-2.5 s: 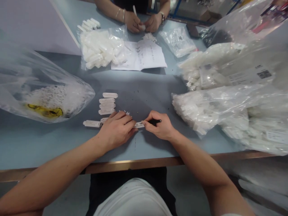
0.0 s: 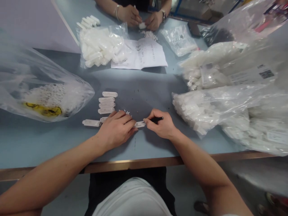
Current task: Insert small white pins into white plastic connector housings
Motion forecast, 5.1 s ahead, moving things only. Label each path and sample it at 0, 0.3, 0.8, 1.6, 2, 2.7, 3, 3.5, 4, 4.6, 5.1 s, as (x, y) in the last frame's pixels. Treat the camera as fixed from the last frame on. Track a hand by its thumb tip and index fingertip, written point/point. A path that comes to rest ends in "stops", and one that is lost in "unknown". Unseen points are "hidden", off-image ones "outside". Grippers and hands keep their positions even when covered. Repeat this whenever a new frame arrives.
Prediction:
black tweezers: (155, 119) (154, 120) (156, 119) (154, 119) (155, 119) (162, 111) (162, 112) (161, 113) (164, 115) hidden hidden
white connector housing: (138, 125) (138, 125) (138, 125) (138, 124) (138, 125) (139, 128) (140, 150) (91, 132) (90, 130) stops
left hand: (136, 128)/(134, 124) (137, 128)/(134, 124) (136, 127)/(134, 123) (136, 128)/(134, 124) (136, 128)/(134, 124) (138, 133)/(136, 129) (135, 153)/(133, 153) (90, 147)/(91, 140) (61, 103)/(62, 100) (101, 85)/(100, 80) (99, 94)/(100, 89)
right hand: (145, 120)/(149, 123) (144, 121)/(148, 124) (146, 119)/(151, 123) (145, 120)/(149, 123) (145, 120)/(150, 123) (150, 111)/(156, 115) (151, 112)/(157, 115) (150, 114)/(155, 116) (154, 114)/(150, 119) (252, 100)/(236, 97) (201, 96)/(200, 94)

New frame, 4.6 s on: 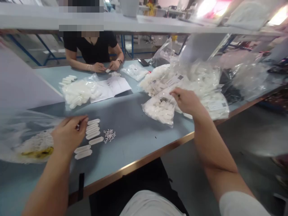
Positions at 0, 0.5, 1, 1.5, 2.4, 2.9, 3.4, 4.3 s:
black tweezers: hidden hidden hidden (128, 122) (130, 122) (118, 134) (119, 134) (133, 130)
white connector housing: hidden hidden (153, 103) (117, 127) (127, 144) (127, 144) (127, 144) (124, 140)
left hand: (85, 118)/(84, 115) (85, 124)/(86, 121) (100, 127)/(102, 124) (114, 131)/(113, 126) (126, 148)/(121, 146) (102, 128)/(101, 132) (114, 135)/(113, 137) (123, 144)/(118, 144)
right hand: (174, 94)/(169, 95) (158, 101)/(158, 99) (156, 104)/(155, 99) (122, 127)/(120, 124) (125, 125)/(124, 125) (118, 133)/(117, 135) (119, 132)/(119, 133) (130, 133)/(127, 135)

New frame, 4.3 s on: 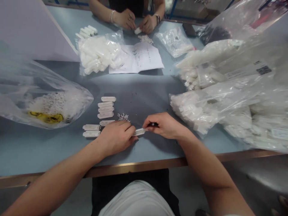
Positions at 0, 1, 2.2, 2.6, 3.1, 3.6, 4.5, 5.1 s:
black tweezers: (153, 125) (151, 128) (156, 119) (154, 121) (153, 123) (152, 124) (134, 123) (142, 119)
left hand: (136, 136)/(131, 133) (139, 137)/(131, 135) (138, 136)/(131, 135) (138, 136)/(131, 135) (138, 136)/(131, 135) (138, 136)/(131, 136) (138, 140)/(132, 141) (138, 139)/(131, 139)
right hand: (148, 128)/(145, 129) (148, 130)/(146, 132) (146, 125)/(148, 125) (146, 125)/(147, 126) (145, 128)/(146, 129) (145, 128)/(146, 129) (137, 122)/(132, 124) (143, 121)/(139, 120)

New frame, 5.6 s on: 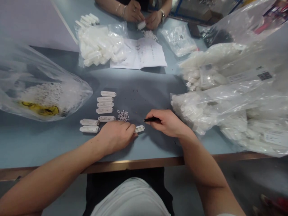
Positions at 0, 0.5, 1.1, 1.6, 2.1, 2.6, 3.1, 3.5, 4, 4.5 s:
black tweezers: (152, 120) (149, 124) (148, 123) (148, 123) (147, 124) (160, 109) (156, 118) (154, 120) stops
right hand: (148, 123)/(145, 122) (145, 127)/(142, 128) (143, 130)/(146, 129) (144, 129)/(145, 129) (142, 131)/(144, 128) (157, 103)/(148, 113) (146, 123)/(146, 124) (145, 124)/(145, 125) stops

